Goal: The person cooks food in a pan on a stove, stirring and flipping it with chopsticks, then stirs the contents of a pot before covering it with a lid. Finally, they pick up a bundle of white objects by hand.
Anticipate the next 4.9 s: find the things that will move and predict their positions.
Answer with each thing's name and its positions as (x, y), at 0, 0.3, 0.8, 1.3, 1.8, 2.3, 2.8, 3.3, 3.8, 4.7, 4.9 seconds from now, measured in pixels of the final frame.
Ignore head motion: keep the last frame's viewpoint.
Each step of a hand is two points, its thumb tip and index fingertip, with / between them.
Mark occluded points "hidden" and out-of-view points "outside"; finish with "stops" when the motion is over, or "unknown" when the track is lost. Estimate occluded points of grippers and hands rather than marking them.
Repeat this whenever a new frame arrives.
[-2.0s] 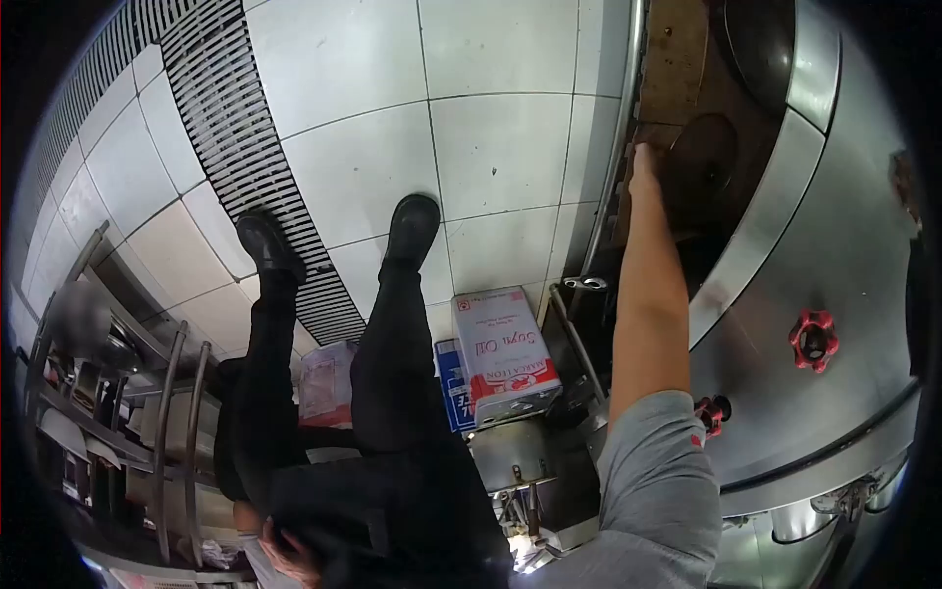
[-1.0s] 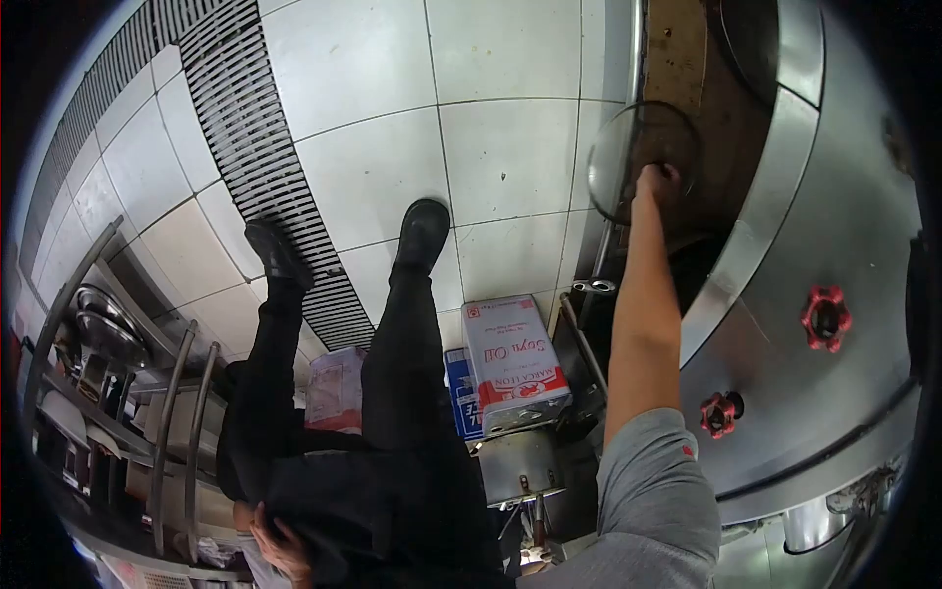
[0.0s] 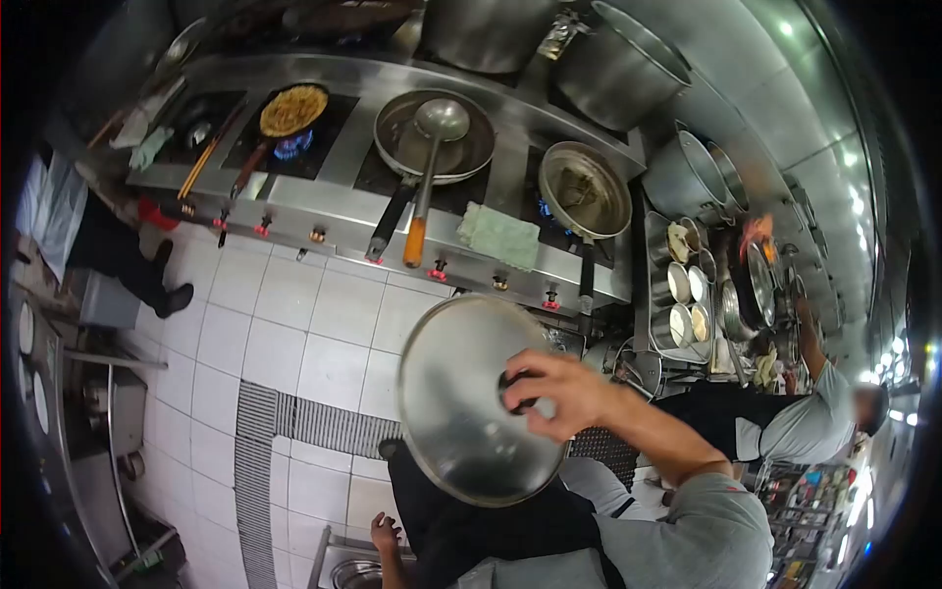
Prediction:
glass lid with black knob: (487, 399) (604, 271) (590, 189) stops
left hand: (387, 518)/(382, 513) (365, 504)/(356, 497) (397, 508)/(382, 501) (384, 518)/(368, 518) (289, 507)/(293, 512) (271, 481)/(264, 466) (228, 492)/(224, 488) (224, 463)/(222, 458) (175, 453)/(172, 445) (179, 448)/(179, 445) (172, 429)/(170, 420)
right hand: (537, 413)/(520, 404) (632, 272)/(620, 263) (606, 191)/(602, 185) (547, 194)/(540, 188) (319, 403)/(307, 402) (214, 272)/(221, 257) (236, 169)/(237, 177) (239, 163)/(240, 171) (234, 165)/(240, 167) (232, 168)/(240, 171) (232, 164)/(231, 178)

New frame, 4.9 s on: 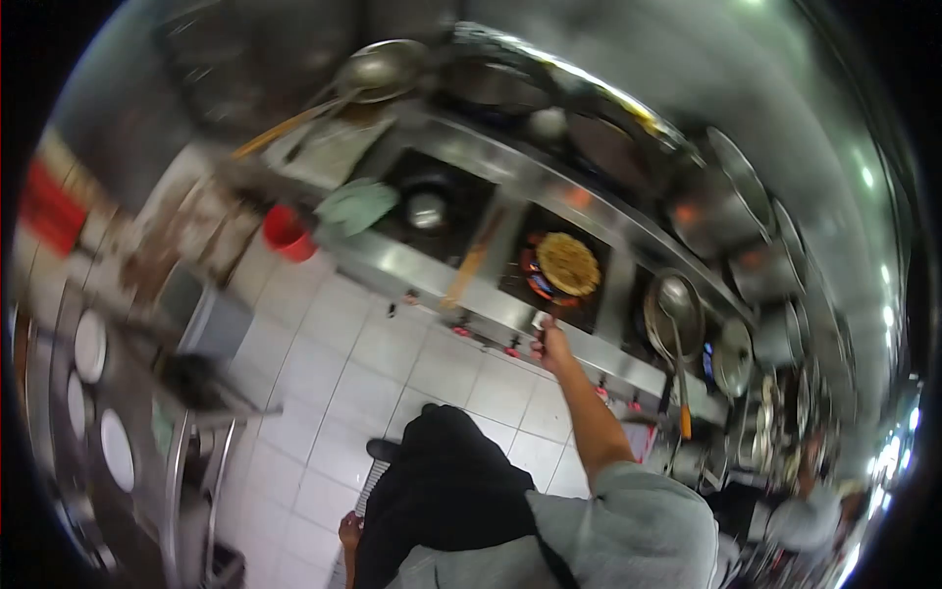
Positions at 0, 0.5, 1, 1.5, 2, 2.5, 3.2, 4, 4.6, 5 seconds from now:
small black frying pan with wooden handle: (565, 267) (566, 261) (511, 237) (170, 281) (49, 208) (152, 262) (484, 283) (564, 263) stops
round golden omelette: (567, 264) (567, 258) (505, 237) (162, 283) hidden (143, 262) (484, 283) (573, 259) stops
long wooden chopstick: (471, 258) (471, 258) (471, 258) (471, 258) (471, 258) (471, 258) (471, 258) (480, 247) (520, 274) (518, 232)
long wooden chopstick: (475, 261) (475, 261) (475, 261) (475, 261) (475, 261) (475, 261) (475, 261) (484, 251) (519, 279) (617, 302)
left hand: (364, 518)/(357, 508) (334, 476)/(331, 468) (296, 521)/(295, 515) (281, 527)/(276, 523) (349, 517)/(347, 517) (342, 533)/(340, 531) (299, 463)/(299, 453) (465, 295)/(458, 273) (502, 342)/(506, 333) (482, 263)/(497, 240)
right hand: (547, 314)/(540, 325) (544, 310)/(537, 315) (488, 325)/(490, 332) (200, 331)/(214, 337) (70, 229)/(79, 238) (184, 305)/(197, 313) (471, 366)/(466, 379) (559, 355)/(547, 360) (501, 328)/(495, 328) (620, 351)/(628, 334)

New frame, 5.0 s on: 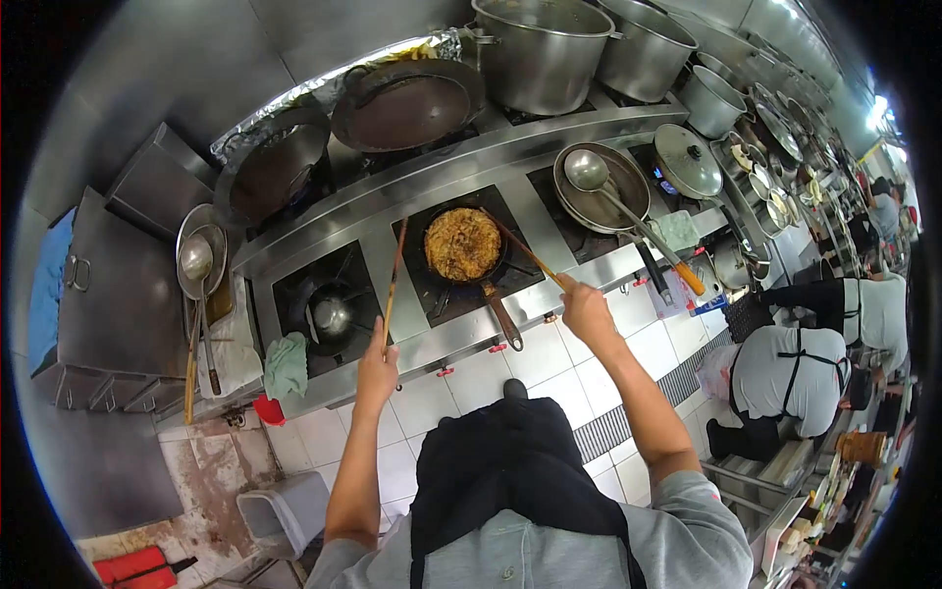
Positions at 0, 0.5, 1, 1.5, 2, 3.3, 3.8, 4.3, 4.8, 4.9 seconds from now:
long wooden chopstick: (393, 286) (438, 258) (422, 266) (407, 266) (420, 281) (458, 257) (437, 262) (418, 260) (431, 269) (426, 275)
long wooden chopstick: (528, 252) (518, 245) (528, 242) (486, 234) (505, 269) (549, 217) (533, 238) (491, 236) (509, 245) (512, 250)
left hand: (388, 349)/(380, 319) (411, 293)/(418, 276) (397, 296)/(406, 282) (373, 296)/(383, 282) (379, 307)/(390, 295) (438, 286)/(444, 275) (406, 296)/(413, 287) (391, 299)/(398, 281) (395, 304)/(404, 288) (393, 307)/(403, 291)
right hand: (567, 299)/(562, 276) (547, 267)/(545, 266) (559, 268)/(558, 268) (519, 256)/(518, 256) (537, 279)/(531, 279) (577, 238)/(575, 240) (559, 258)/(556, 258) (523, 262)/(521, 262) (543, 261)/(540, 262) (544, 268)/(541, 270)

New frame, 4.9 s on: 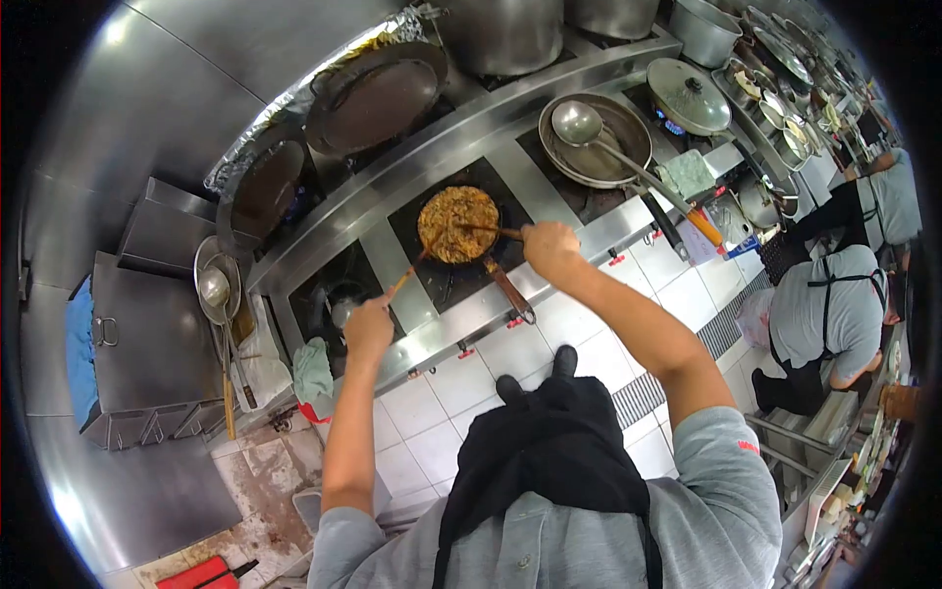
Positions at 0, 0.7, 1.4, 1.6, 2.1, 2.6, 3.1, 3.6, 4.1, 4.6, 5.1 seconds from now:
round golden omelette: (458, 224) (463, 220) (461, 222) (456, 223) (455, 222) (456, 225) (452, 227) (455, 226) (453, 227) (445, 231) (438, 231)
long wooden chopstick: (411, 269) (426, 287) (414, 266) (410, 257) (425, 245) (420, 241) (435, 282) (394, 265) (401, 277) (392, 261) (384, 291)
long wooden chopstick: (493, 228) (526, 241) (494, 221) (514, 217) (504, 201) (493, 200) (509, 227) (480, 245) (473, 250) (472, 226) (433, 306)
left hand: (384, 306)/(393, 289) (387, 325)/(402, 308) (386, 308)/(396, 289) (380, 304)/(389, 285) (402, 283)/(415, 260) (399, 287)/(407, 265) (410, 314)/(421, 298) (362, 311)/(374, 291) (367, 317)/(379, 298) (367, 307)/(377, 284) (395, 341)/(387, 321)
right hand: (532, 241)/(532, 242) (568, 243)/(567, 245) (526, 236)/(525, 239) (549, 234)/(552, 234) (539, 219)/(539, 222) (528, 219)/(529, 218) (545, 235)/(545, 233) (521, 257)/(518, 253) (516, 261)/(514, 258) (515, 248)/(516, 246) (471, 341)/(457, 321)

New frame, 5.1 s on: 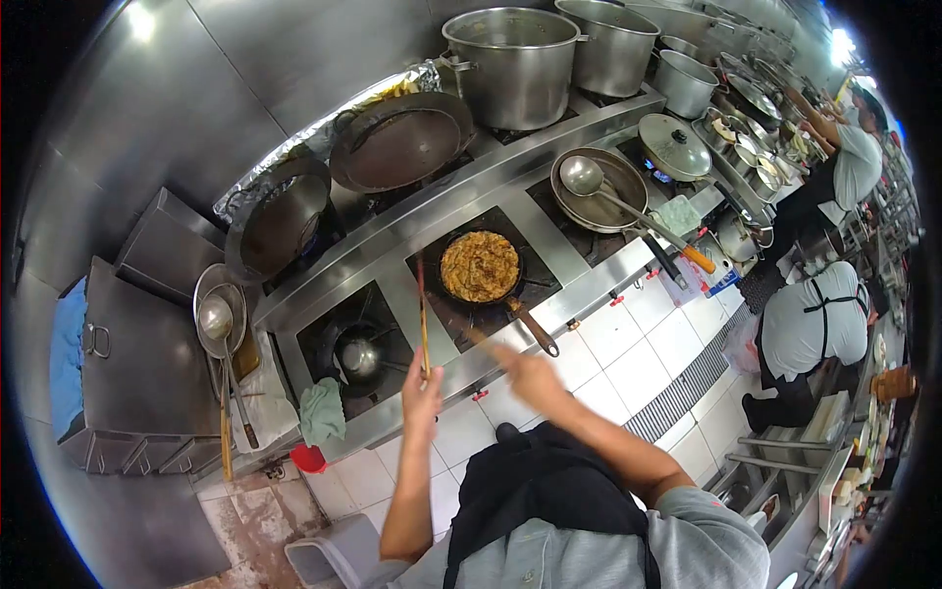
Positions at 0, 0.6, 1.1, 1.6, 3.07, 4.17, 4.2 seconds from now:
long wooden chopstick: (424, 321) (430, 385) (404, 348) (434, 348) hidden (450, 447) (450, 447)
long wooden chopstick: (474, 336) (434, 385) (408, 345) (442, 348) hidden (458, 453) (458, 453)
left hand: (436, 370)/(424, 352) (465, 428)/(468, 428) (437, 376)/(434, 384) (444, 373)/(422, 363) outside outside outside
right hand: (511, 368)/(497, 350) (510, 360)/(519, 352) (529, 361)/(547, 338) (599, 473)/(604, 465) outside outside outside

